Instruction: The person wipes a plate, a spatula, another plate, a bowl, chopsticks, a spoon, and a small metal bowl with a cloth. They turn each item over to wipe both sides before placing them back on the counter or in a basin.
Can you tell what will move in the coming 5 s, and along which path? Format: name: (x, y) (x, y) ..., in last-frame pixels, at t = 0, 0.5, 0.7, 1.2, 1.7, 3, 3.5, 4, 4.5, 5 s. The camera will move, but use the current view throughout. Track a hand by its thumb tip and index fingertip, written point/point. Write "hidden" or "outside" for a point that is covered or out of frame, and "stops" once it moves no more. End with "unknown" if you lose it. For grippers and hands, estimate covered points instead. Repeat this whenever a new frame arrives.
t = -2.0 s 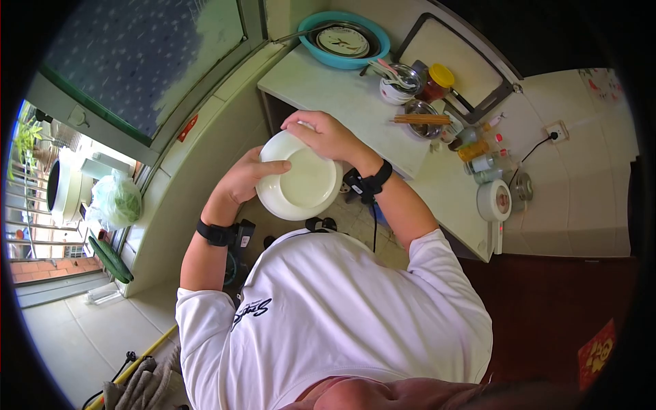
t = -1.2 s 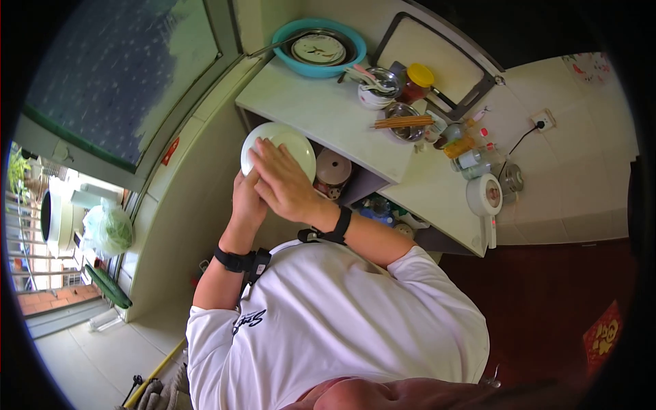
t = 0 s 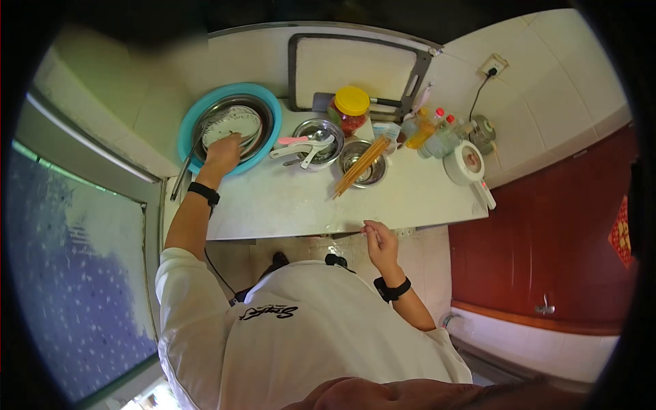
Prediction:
small steel bowl: (362, 164) (362, 164) (362, 164) (367, 168) (365, 174) (313, 296) (307, 350) (305, 352) (282, 346) (306, 356)
bunch of wooden chopsticks: (361, 166) (361, 166) (372, 153) (366, 142) (311, 123) (318, 150) stops
small white cloth: (368, 221) (389, 204) (396, 198) (387, 173) (391, 177) (322, 301) (292, 330) (310, 332) (303, 349) (296, 363)
left hand: (241, 151)/(241, 141) (268, 125)/(271, 104) (362, 183)/(373, 158) (354, 168)/(362, 138) (317, 148)/(310, 120) (295, 298)/(305, 299) (293, 365)/(305, 360) (273, 371)/(277, 354) (275, 373)/(274, 353) (287, 373)/(296, 352)
right hand: (367, 228)/(364, 223) (377, 223)/(377, 219) (388, 193)/(388, 191) (379, 174)/(379, 172) (383, 178)/(380, 176) (334, 299)/(319, 297) (295, 332)/(274, 323) (318, 335)/(289, 331) (318, 355)/(299, 368) (297, 362)/(276, 357)

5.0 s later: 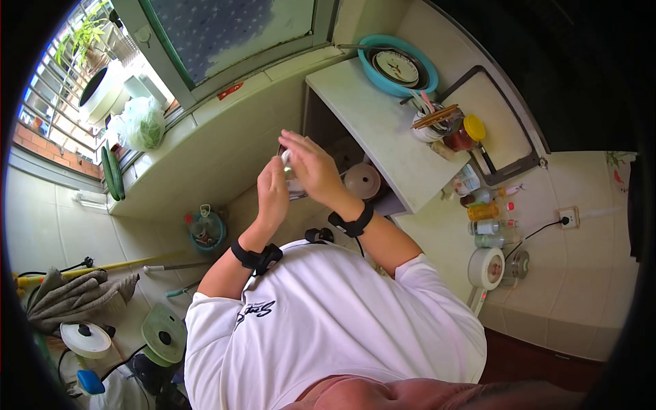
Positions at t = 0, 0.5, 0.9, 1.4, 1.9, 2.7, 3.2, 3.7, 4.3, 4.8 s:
small steel bowl: (291, 174) (285, 179) (291, 179) (285, 167) (294, 183) (284, 159) (297, 167) (299, 175) stops
small white cloth: (286, 159) hidden hidden hidden hidden (319, 165) (293, 195) (324, 171) (302, 173) (299, 191)
left hand: (269, 159)/(291, 162) (261, 160)/(280, 162) (257, 159)/(276, 161) (248, 159)/(267, 150) (267, 167)/(286, 183) (236, 156)/(259, 145) (277, 163)/(290, 162) (283, 178)/(292, 171) (283, 183)/(287, 156) (281, 180)/(283, 155)
right hand: (289, 158)/(286, 136) (286, 185)/(274, 159) (315, 158)/(304, 138) (301, 189)/(301, 155) (293, 160)/(282, 131) (322, 157)/(321, 137) (300, 210)/(290, 203) (325, 149)/(325, 135) (315, 213)/(302, 171) (302, 221)/(296, 189)

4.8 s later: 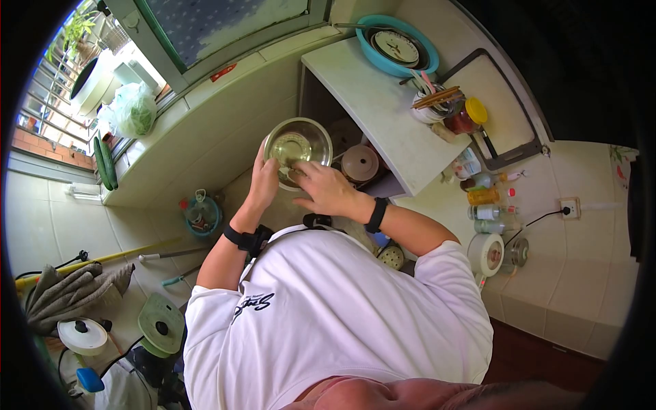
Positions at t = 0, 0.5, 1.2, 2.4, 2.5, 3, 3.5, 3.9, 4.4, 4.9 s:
small steel bowl: (298, 153) (299, 146) (299, 154) (298, 171) (296, 142) (277, 147) (291, 164) (291, 154) (288, 158) (296, 163)
small white cloth: (294, 172) (303, 141) (303, 155) (296, 153) (304, 146) (286, 160) (294, 147) (277, 169) (292, 152) (290, 118)
left hand: (275, 161)/(278, 135) (278, 161)/(280, 122) (278, 145)/(281, 124) (287, 166)/(287, 143) (284, 153)/(269, 127) (257, 154)/(262, 130) (271, 159)/(282, 140) (270, 148)/(277, 136) (268, 148)/(276, 141) (275, 154)/(280, 146)
right hand: (298, 203)/(291, 170) (317, 168)/(307, 142) (320, 167)/(307, 159) (320, 162)/(305, 158) (317, 159)/(307, 152) (296, 174)/(284, 166) (315, 169)/(295, 152) (277, 207)/(276, 174) (295, 194)/(294, 153) (294, 139)/(291, 123)

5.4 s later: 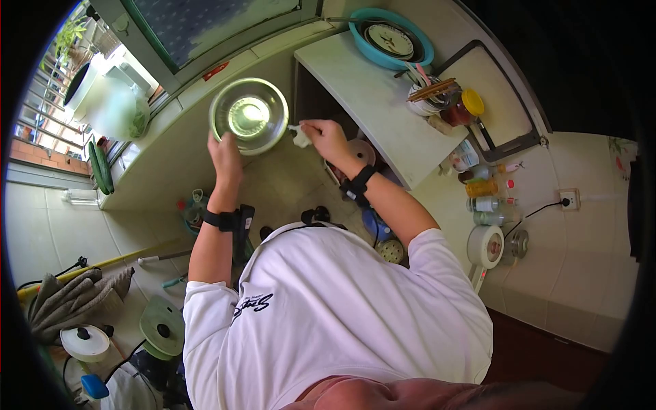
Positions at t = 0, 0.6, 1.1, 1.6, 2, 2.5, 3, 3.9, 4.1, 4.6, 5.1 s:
small steel bowl: (249, 116) (270, 119) (273, 130) (271, 112) (272, 147) (271, 119) (277, 150) (274, 112) (282, 130) (315, 121) (333, 118)
small white cloth: (300, 135) (302, 104) (305, 108) (302, 107) (292, 113) (303, 110) (286, 120) (310, 113) (320, 108) (334, 97) hidden
left hand: (230, 135)/(230, 119) (253, 134)/(246, 110) (254, 121)/(247, 103) (249, 120)/(248, 110) (260, 125)/(260, 115) (245, 114)/(246, 107) (273, 130)/(275, 116) (276, 142)/(272, 136) (267, 123)/(276, 131) (297, 102)/(311, 118) (323, 74)/(348, 88)
right hand: (305, 127)/(303, 123) (297, 111)/(298, 104) (306, 114)/(308, 109) (295, 114)/(296, 121) (295, 129)/(300, 128) (299, 110)/(307, 116) (287, 125)/(296, 120) (308, 108)/(303, 119) (320, 105)/(320, 90) (340, 97)/(323, 91) (354, 103)/(348, 80)

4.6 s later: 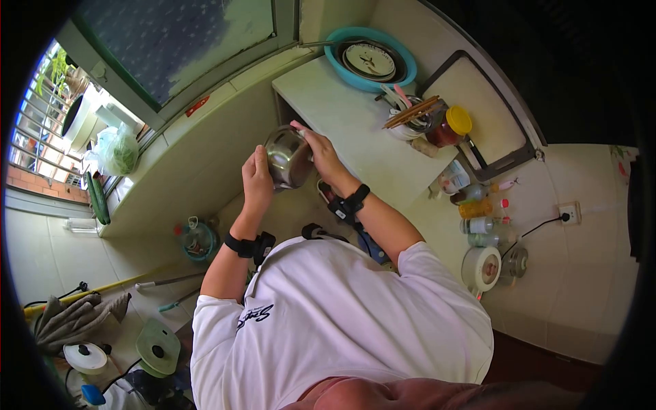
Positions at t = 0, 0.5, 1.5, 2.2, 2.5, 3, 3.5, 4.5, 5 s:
small steel bowl: (288, 157) (306, 153) (375, 64) (370, 59) stops
bunch of wooden chopsticks: (411, 113) (411, 113) (411, 113) (431, 101) (400, 48) (380, 67) (386, 64) (387, 75) (354, 82)
small white cloth: (301, 133) hidden hidden hidden (434, 152) (427, 183) (426, 189) (421, 196) (422, 204)
left hand: (259, 145)/(276, 160) (282, 113)/(314, 123) (374, 66)/(381, 63) (410, 112)/(424, 91) (387, 62)/(390, 43) (358, 67)/(366, 62) (365, 66)/(370, 60) (376, 76)/(380, 71) (374, 81)/(379, 78)
right hand: (306, 133)/(291, 127) (315, 142)/(307, 118) (385, 185)/(388, 171) (428, 169)/(429, 162) (429, 143)/(428, 141) (424, 174)/(423, 172) (424, 181)/(423, 179) (420, 188)/(419, 186) (422, 194)/(420, 192)

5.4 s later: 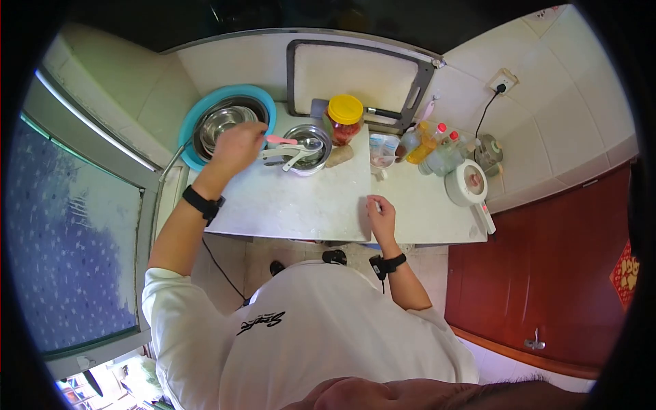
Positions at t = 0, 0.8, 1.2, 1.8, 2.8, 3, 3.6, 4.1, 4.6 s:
small white cloth: (376, 205) (376, 192) (348, 184) (289, 168) (306, 176) (335, 181) (373, 202) stops
pink-handled metal spoon: (289, 141) (301, 165) (307, 178) (268, 202) (225, 190) (204, 153) (215, 150) hidden hidden
left hand: (260, 134)/(262, 126) (287, 132)/(280, 127) (310, 182)/(311, 179) (267, 220)/(266, 215) (222, 208)/(218, 208) (196, 158)/(198, 153) (204, 160)/(211, 151) (186, 167)/(192, 159) (191, 168)/(196, 163)
right hand: (369, 200)/(367, 197) (377, 187)/(374, 178) (315, 170)/(310, 165) (284, 175)/(277, 169) (293, 176)/(292, 164) (324, 174)/(327, 163) (364, 196)/(367, 190) stops

